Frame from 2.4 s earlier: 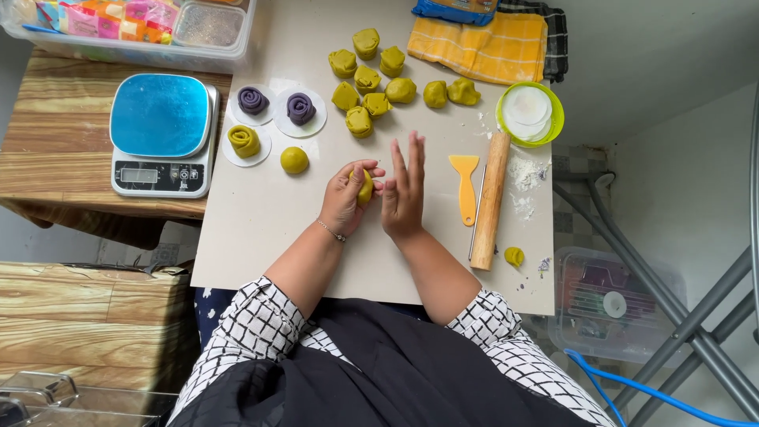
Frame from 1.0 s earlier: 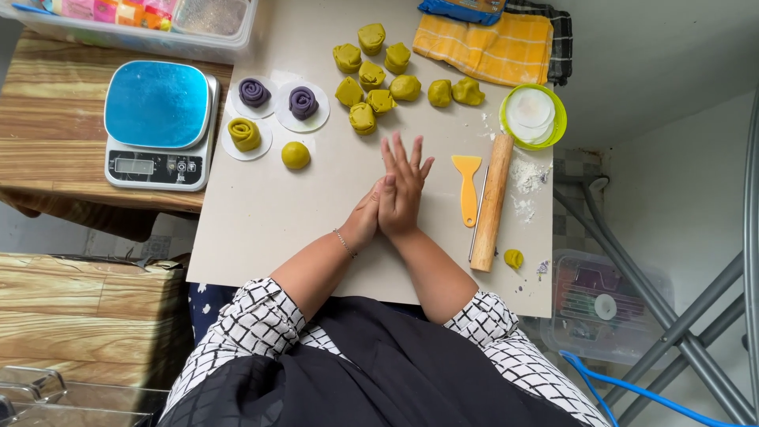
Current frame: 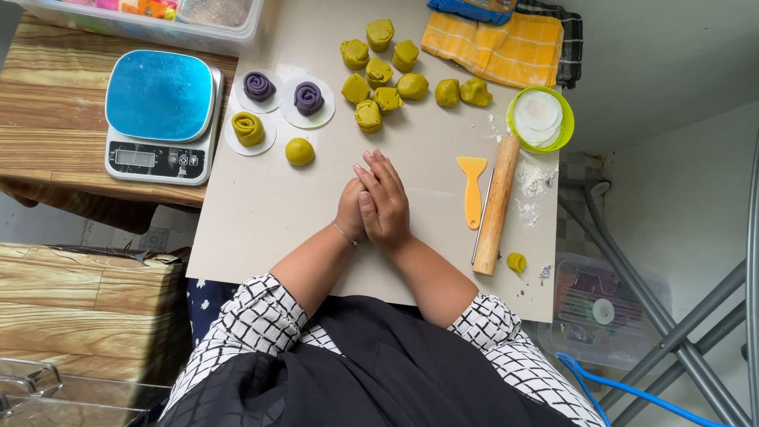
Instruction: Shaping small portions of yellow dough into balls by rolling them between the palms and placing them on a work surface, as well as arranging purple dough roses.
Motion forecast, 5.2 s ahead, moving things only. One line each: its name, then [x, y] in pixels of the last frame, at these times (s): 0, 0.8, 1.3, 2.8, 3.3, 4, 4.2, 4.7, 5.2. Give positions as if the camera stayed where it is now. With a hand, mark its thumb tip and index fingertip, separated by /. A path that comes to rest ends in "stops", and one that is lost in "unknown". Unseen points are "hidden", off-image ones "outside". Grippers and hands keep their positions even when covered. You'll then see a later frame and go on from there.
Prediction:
yellow dough portion: hidden hidden [359, 196] hidden hidden [365, 194] [368, 193] [377, 193] [385, 193]
left hand: [382, 189]/[389, 175] [382, 175]/[387, 185] [352, 157]/[367, 185] [375, 174]/[398, 158] [351, 161]/[392, 158] [357, 161]/[375, 185] [365, 166]/[371, 199] [379, 180]/[380, 183] [369, 174]/[373, 165]
right hand: [364, 194]/[358, 165] [371, 188]/[367, 158] [369, 188]/[367, 155] [406, 160]/[402, 188] [353, 196]/[361, 175] [352, 200]/[368, 156] [370, 192]/[368, 160] [396, 175]/[383, 159] [390, 162]/[380, 190]

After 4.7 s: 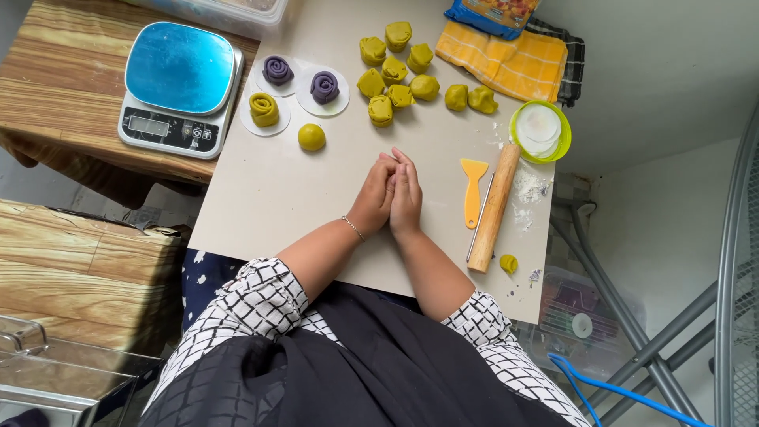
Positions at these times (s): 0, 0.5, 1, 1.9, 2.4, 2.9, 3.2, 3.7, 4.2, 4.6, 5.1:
yellow dough portion: [386, 184] [393, 184] [386, 167] [394, 179] [397, 168] [407, 170] [401, 169] [399, 171] [395, 168] [397, 171] [405, 173]
left hand: [391, 170]/[391, 174] [380, 164]/[384, 157] [385, 168]/[385, 141] [376, 165]/[385, 186] [400, 181]/[403, 166] [406, 183]/[411, 176] [399, 178]/[401, 169] [393, 173]/[399, 172] [402, 183]/[400, 163] [391, 189]/[395, 184] [402, 187]/[405, 172]
right hand: [407, 168]/[394, 152] [402, 155]/[388, 182] [401, 166]/[388, 146] [389, 161]/[374, 156] [409, 163]/[398, 139] [409, 151]/[384, 154] [406, 156]/[386, 145] [413, 153]/[384, 148] [404, 155]/[400, 148] [399, 157]/[383, 153] [420, 156]/[413, 146]

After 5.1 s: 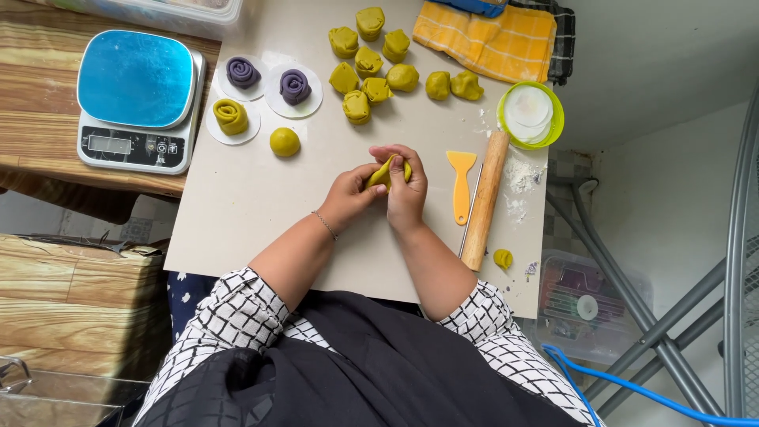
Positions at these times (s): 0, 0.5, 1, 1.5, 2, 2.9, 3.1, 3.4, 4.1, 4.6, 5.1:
yellow dough portion: [387, 173] [387, 171] [384, 170] [379, 173] [379, 172] [379, 164] [376, 161] [388, 177] [379, 197] [373, 209] [383, 209]
left hand: [385, 187]/[388, 171] [380, 173]/[384, 168] [372, 174]/[379, 173] [372, 173]/[377, 175] [376, 176]/[378, 179] [371, 178]/[374, 164] [367, 170]/[364, 152] [376, 174]/[377, 176] [329, 220]/[338, 207] stops
right hand: [399, 156]/[391, 145] [402, 159]/[394, 152] [410, 166]/[393, 142] [400, 164]/[391, 135] [405, 161]/[385, 139] [381, 160]/[380, 134] [397, 158]/[391, 134] [405, 164]/[402, 148] [373, 211]/[372, 186] [373, 215]/[373, 200] [377, 217]/[373, 201]

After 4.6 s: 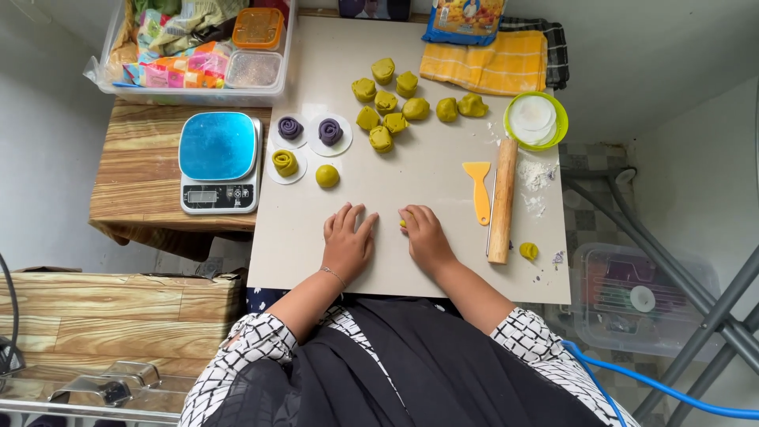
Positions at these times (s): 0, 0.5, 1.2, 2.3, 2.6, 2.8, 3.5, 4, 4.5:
yellow dough portion: [403, 222] [411, 219] hidden hidden hidden hidden [439, 225] stops
right hand: [404, 226]/[401, 214] [407, 227]/[402, 214] [428, 250]/[423, 235] [431, 235]/[429, 219] [433, 233]/[431, 219] [431, 229]/[431, 214] [427, 237]/[445, 197] [425, 229]/[435, 196] [422, 229]/[431, 199]

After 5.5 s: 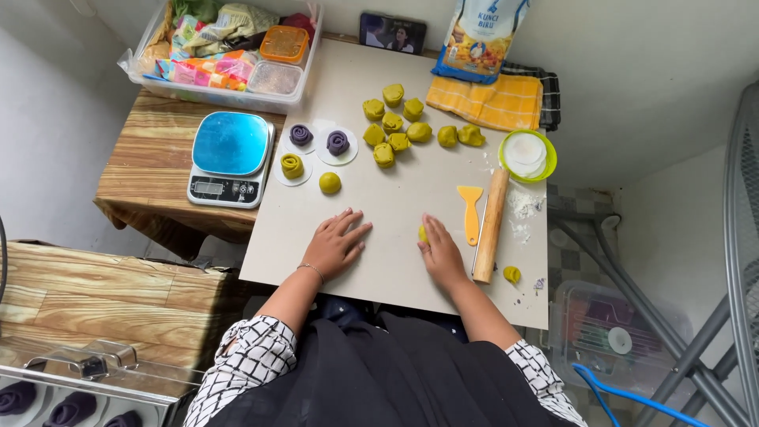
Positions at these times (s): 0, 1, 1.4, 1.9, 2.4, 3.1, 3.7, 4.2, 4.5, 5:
yellow dough portion: [423, 235] [417, 248] [414, 248] [411, 249] [407, 251] [410, 250] [399, 247] [401, 237] [401, 240] [402, 245]
right hand: [417, 243]/[423, 219] [417, 262]/[419, 239] [405, 255]/[399, 233] [406, 255]/[409, 240] [406, 257]/[401, 245] [411, 265]/[410, 242] [395, 257]/[393, 236] [398, 243]/[403, 228] [394, 244]/[392, 230] [401, 257]/[401, 234]

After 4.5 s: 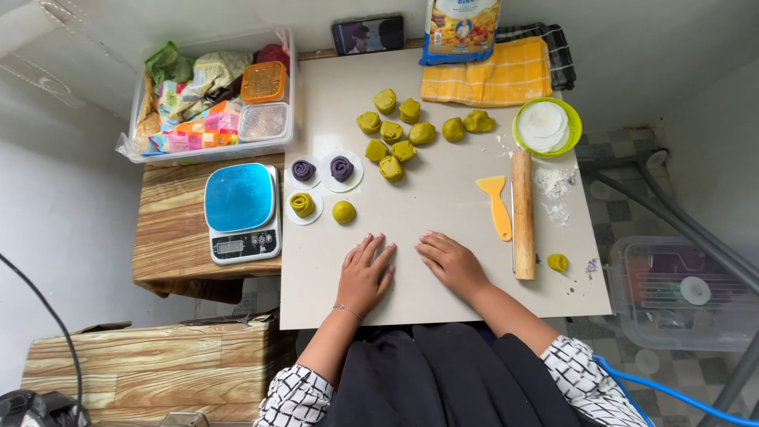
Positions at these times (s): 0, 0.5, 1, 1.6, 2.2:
right hand: [423, 261]/[418, 246] [434, 271]/[429, 248] [431, 257]/[428, 236] [442, 271]/[434, 251] [436, 274]/[441, 251]

